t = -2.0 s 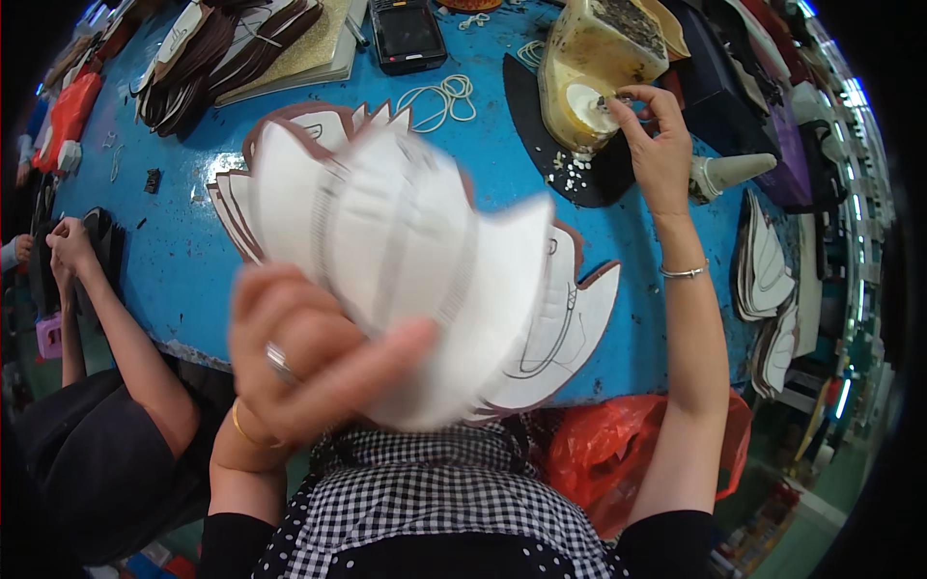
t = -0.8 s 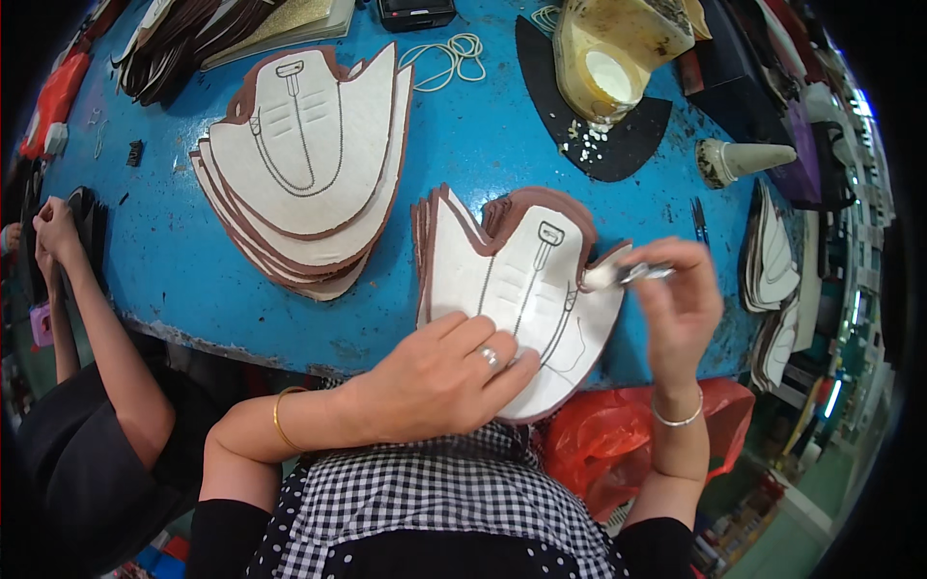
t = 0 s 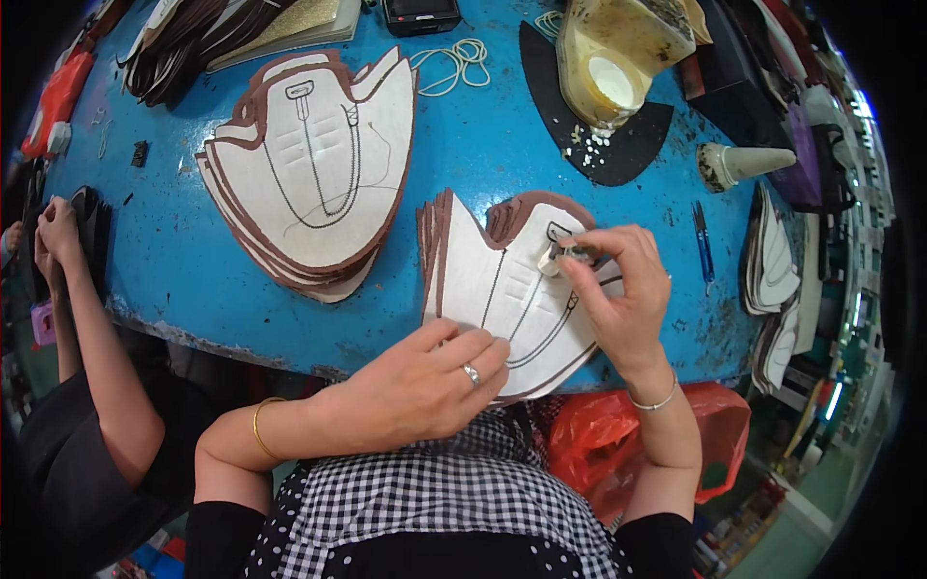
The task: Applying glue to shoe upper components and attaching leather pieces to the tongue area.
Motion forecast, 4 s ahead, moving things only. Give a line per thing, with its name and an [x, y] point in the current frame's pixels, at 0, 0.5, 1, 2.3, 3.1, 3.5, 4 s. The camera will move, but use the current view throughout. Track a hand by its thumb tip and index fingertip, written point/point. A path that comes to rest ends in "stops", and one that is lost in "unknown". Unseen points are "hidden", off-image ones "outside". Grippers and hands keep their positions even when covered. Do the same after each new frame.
metal clip glue applicator: [565, 253] [648, 269] [573, 300] [658, 104] [530, 314] [625, 293] [561, 250]
white shoe upper piece: [524, 297] [519, 304] [300, 167] hidden hidden hidden hidden
white shoe upper piece: hidden hidden hidden [507, 306] [507, 306] [401, 260] [309, 165]
left hand: [472, 402]/[499, 369] [480, 392]/[511, 365] [405, 341]/[421, 303] [413, 370]/[436, 333] [466, 402]/[486, 379] [404, 383]/[427, 364] [482, 405]/[501, 379]
right hand: [558, 268]/[577, 248] [644, 278]/[662, 260] [570, 307]/[585, 287] [664, 107]/[666, 99] [536, 320]/[551, 306] [629, 296]/[649, 281] [557, 264]/[571, 247]

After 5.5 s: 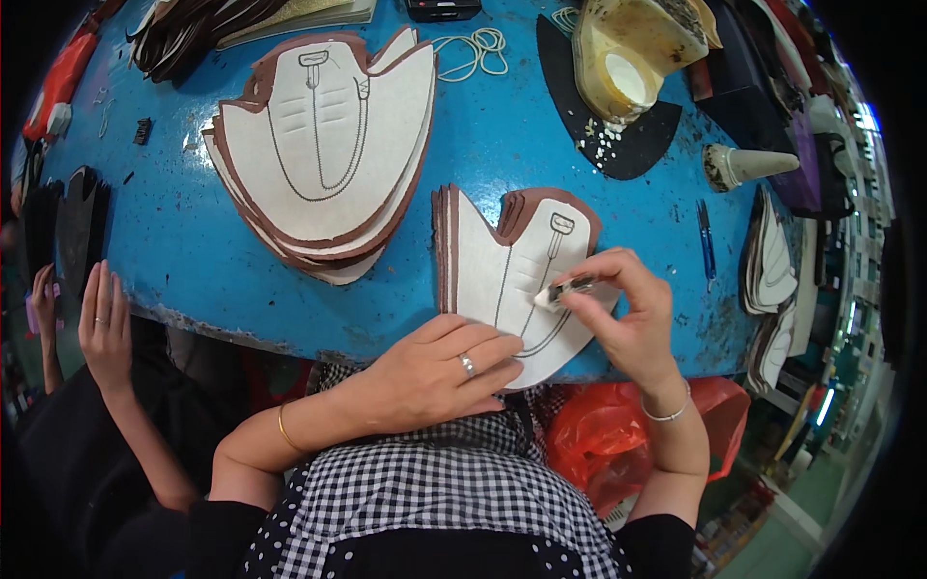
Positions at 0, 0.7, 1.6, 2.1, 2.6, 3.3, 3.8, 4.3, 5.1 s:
metal clip glue applicator: [562, 289] [658, 265] [542, 314] [653, 79] [584, 260] [601, 285] [551, 296] [535, 314] [655, 89]
white shoe upper piece: [530, 287] [495, 314] [333, 140] hidden hidden hidden hidden hidden hidden
white shoe upper piece: hidden [565, 255] [565, 255] [417, 188] [325, 130] [325, 130] hidden hidden hidden
white shoe upper piece: hidden hidden hidden [567, 322] [567, 322] [512, 304] [322, 141] [322, 141] hidden
left hand: [493, 400]/[513, 368] [482, 399]/[528, 381] [492, 385]/[515, 359] [393, 305]/[431, 254] [487, 400]/[509, 365] [494, 391]/[516, 364] [455, 374]/[480, 340] [481, 374]/[507, 352] [375, 302]/[380, 276]
right hand: [568, 288]/[579, 272] [645, 275]/[661, 256] [553, 311]/[566, 292] [656, 81]/[664, 74] [599, 253]/[604, 239] [597, 294]/[609, 280] [553, 299]/[565, 281] [544, 315]/[556, 296] [685, 92]/[675, 89]

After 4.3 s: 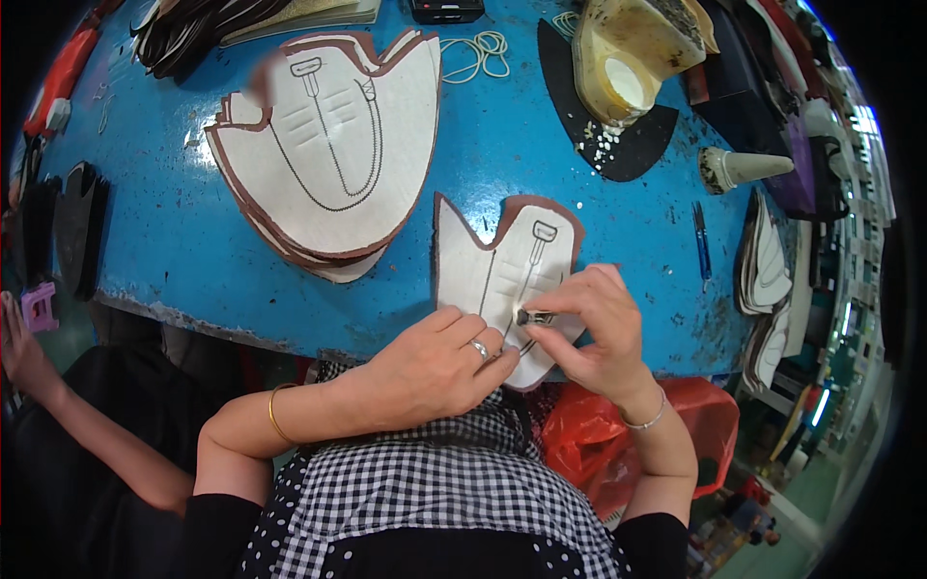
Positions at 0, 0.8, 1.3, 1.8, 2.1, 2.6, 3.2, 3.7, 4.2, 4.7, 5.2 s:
metal clip glue applicator: [533, 317] [652, 97] [617, 77] [622, 77] stops
stack of white shoe uppers: [323, 159] [323, 159] [323, 159] [323, 159] [323, 159] [323, 159] [310, 146] [439, 252] outside [683, 6] [690, 18]
white shoe upper piece: [514, 287] [514, 287] [514, 287] [514, 287] [514, 287] [514, 287] [319, 139] [446, 243] hidden [700, 1] [705, 14]
left hand: [480, 376]/[505, 355] [377, 305]/[383, 279] [374, 317]/[394, 314] [367, 316]/[399, 311] [351, 308]/[371, 300] [182, 240]/[219, 191] [285, 161]/[281, 114] [374, 295]/[337, 183] [407, 316]/[410, 282] [397, 314]/[406, 291] [386, 308]/[397, 287]
right hand: [542, 318]/[553, 300] [681, 99]/[671, 97] [615, 81]/[629, 87] [601, 97]/[626, 80] [626, 120]/[633, 104] [383, 179]/[414, 123] [378, 209]/[423, 133] [475, 335]/[463, 239] outside [694, 6]/[677, 5] [739, 215]/[755, 197]

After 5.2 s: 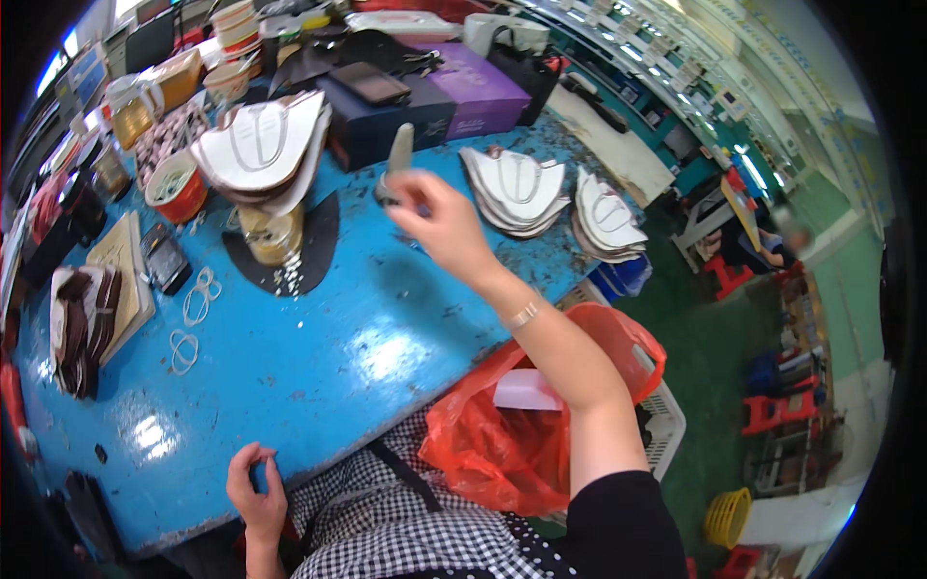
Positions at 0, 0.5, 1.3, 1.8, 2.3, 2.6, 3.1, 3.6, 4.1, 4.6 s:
stack of white shoe uppers: [607, 219] [607, 219] [619, 226] [399, 320] [358, 450] [324, 445] [293, 407] stops
left hand: [267, 461]/[255, 444] [263, 455]/[261, 445] [265, 453]/[265, 442] [456, 482]/[404, 389] [278, 514]/[237, 427] [269, 437]/[250, 383] [167, 523]/[183, 512] [261, 540]/[262, 543] [395, 529]/[381, 510] [418, 485]/[411, 484]
right hand: [394, 210]/[401, 182] [617, 240]/[603, 255] [629, 238]/[625, 234] [489, 363]/[465, 308] [434, 458]/[398, 389] [382, 461]/[358, 408] [412, 446]/[402, 436] [428, 501]/[410, 482] [435, 441]/[416, 428] [444, 486]/[422, 476]

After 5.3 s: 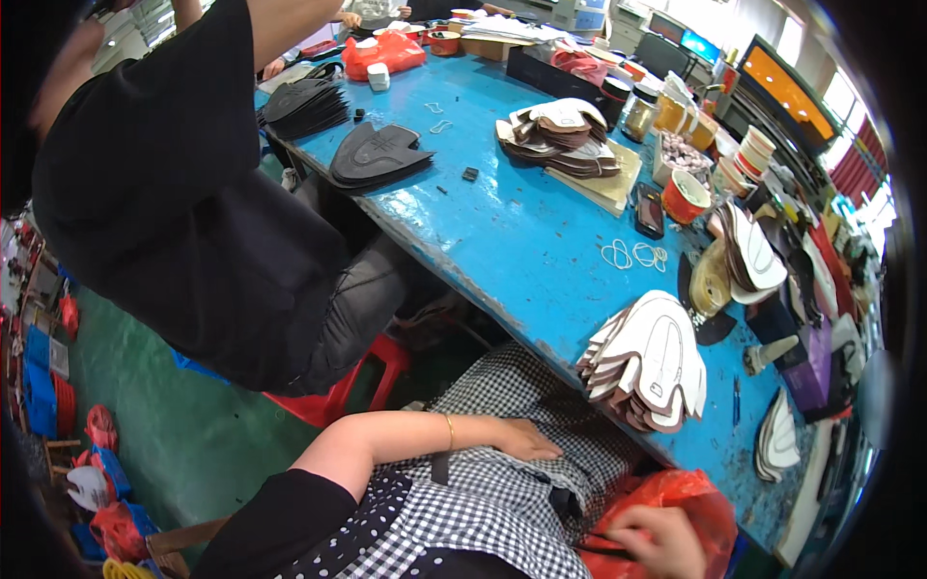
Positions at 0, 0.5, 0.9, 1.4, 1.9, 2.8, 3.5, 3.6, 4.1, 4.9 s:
blue thread snips: [736, 401] [736, 401] [736, 401] [736, 401] [736, 401] [734, 397] [662, 389] [662, 387] [668, 372] [695, 386]
black ribbon strip: [605, 547] [837, 462] [618, 425] [642, 439] [606, 320] [661, 362] stops
left hand: [553, 459]/[557, 453] [636, 479]/[671, 458] [621, 404]/[632, 420] [624, 449]/[617, 449] [584, 312]/[573, 320] [651, 368]/[648, 368] [645, 370]/[645, 366] [645, 367]/[644, 360] [652, 345]/[651, 346] [648, 365]/[646, 363]

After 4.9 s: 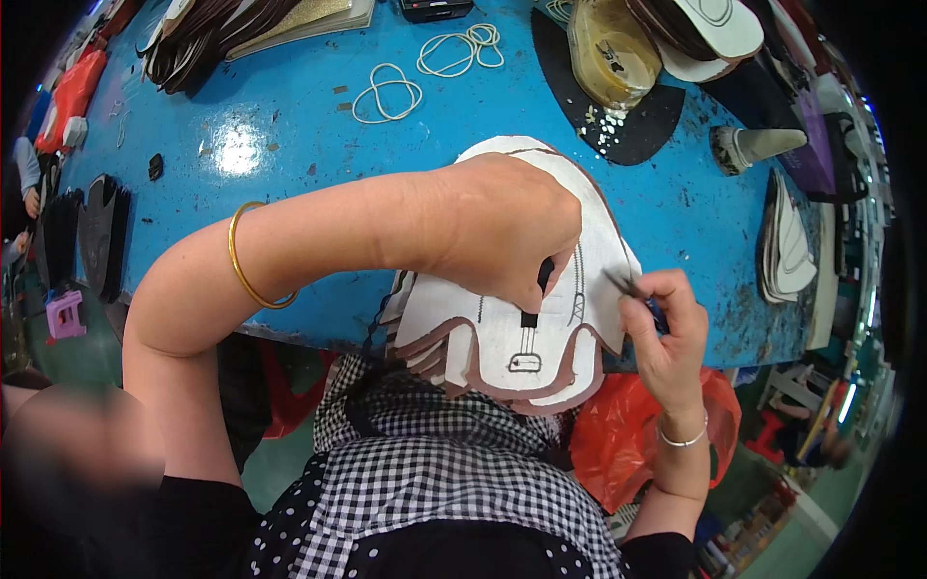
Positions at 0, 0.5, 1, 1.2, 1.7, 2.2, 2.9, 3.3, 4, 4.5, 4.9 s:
blue thread snips: [637, 295] [558, 321] [556, 320] [568, 298] [542, 348] [535, 378] [628, 306] [581, 320] [576, 283] [576, 277] [648, 307]
black ribbon strip: [533, 307] [531, 312] [531, 301] [535, 295] [531, 293] [533, 296] [538, 270] [533, 302] [535, 295] stops
left hand: [526, 294]/[525, 280] [523, 284]/[526, 262] [521, 254]/[525, 242] [523, 252]/[527, 238] [522, 257]/[531, 239] [516, 258]/[528, 243] [465, 350]/[530, 329] [532, 251]/[541, 209] [529, 268]/[538, 254] [527, 261]/[536, 248] [490, 332]/[495, 321]
right hand: [616, 304]/[627, 298] [579, 332]/[587, 320] [589, 314]/[591, 309] [594, 312]/[595, 297] [564, 354]/[565, 338] [566, 376]/[570, 373] [615, 306]/[616, 302] [582, 328]/[590, 316] [570, 300]/[596, 276] [569, 288]/[591, 273] [611, 312]/[616, 290]

